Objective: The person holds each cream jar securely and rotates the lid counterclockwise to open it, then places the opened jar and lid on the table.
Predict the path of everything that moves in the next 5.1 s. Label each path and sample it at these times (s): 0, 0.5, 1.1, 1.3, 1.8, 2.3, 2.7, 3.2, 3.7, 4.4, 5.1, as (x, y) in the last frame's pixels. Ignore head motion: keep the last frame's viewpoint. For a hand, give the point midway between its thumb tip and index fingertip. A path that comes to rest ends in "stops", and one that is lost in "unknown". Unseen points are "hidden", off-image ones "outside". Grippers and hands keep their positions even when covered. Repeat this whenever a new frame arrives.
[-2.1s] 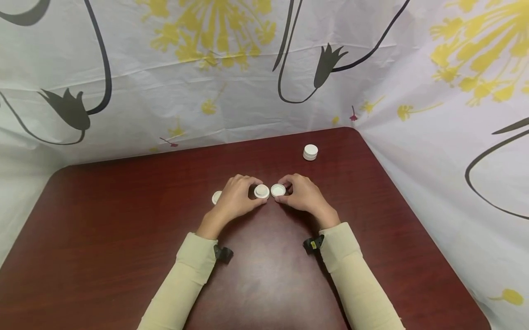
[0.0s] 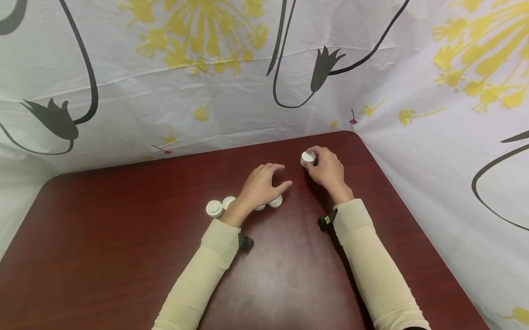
small white cream jar: (308, 161) (303, 163) (281, 169) (270, 174) (260, 177) (257, 180) stops
white round jar lid: (308, 157) (305, 159) (285, 165) (273, 169) (263, 173) (261, 175) stops
left hand: (292, 175) (287, 173) (277, 175) (273, 175) (268, 178) (267, 180) (266, 181) (264, 182) stops
right hand: (311, 157) (307, 158) (287, 164) (277, 168) (268, 173) (266, 174) (265, 176) stops

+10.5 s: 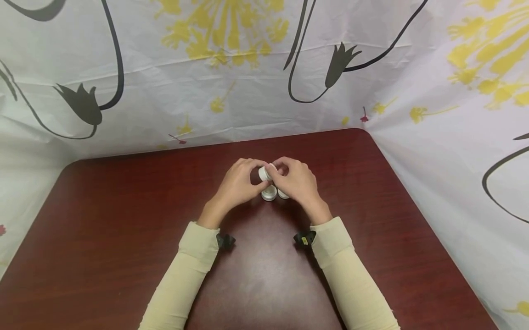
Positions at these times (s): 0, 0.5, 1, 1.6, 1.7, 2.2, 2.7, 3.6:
small white cream jar: (264, 174) (261, 175) (259, 176) (258, 175) (258, 175) (252, 177) (237, 197) (236, 218)
white round jar lid: (270, 170) (267, 170) (265, 172) (264, 171) (264, 171) (267, 169) (257, 195) (253, 217)
left hand: (273, 174) (270, 174) (268, 176) (267, 175) (266, 175) (259, 178) (245, 198) (244, 219)
right hand: (274, 167) (272, 166) (267, 166) (268, 169) (268, 169) (270, 171) (258, 197) (258, 219)

